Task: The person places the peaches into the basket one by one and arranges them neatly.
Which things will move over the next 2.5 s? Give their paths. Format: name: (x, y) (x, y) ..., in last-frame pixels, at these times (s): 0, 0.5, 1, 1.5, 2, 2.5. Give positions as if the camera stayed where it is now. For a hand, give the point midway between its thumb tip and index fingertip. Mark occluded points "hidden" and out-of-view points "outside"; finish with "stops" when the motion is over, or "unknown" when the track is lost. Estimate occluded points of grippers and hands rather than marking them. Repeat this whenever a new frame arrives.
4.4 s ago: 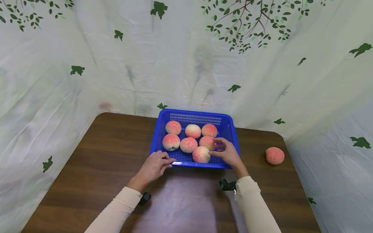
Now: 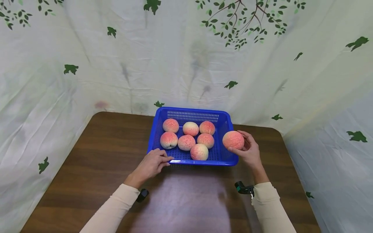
pink and yellow peach: (233, 141) (222, 147) (217, 150) (217, 151) stops
right hand: (229, 139) (216, 145) (210, 149) (209, 150) (209, 146) (209, 145)

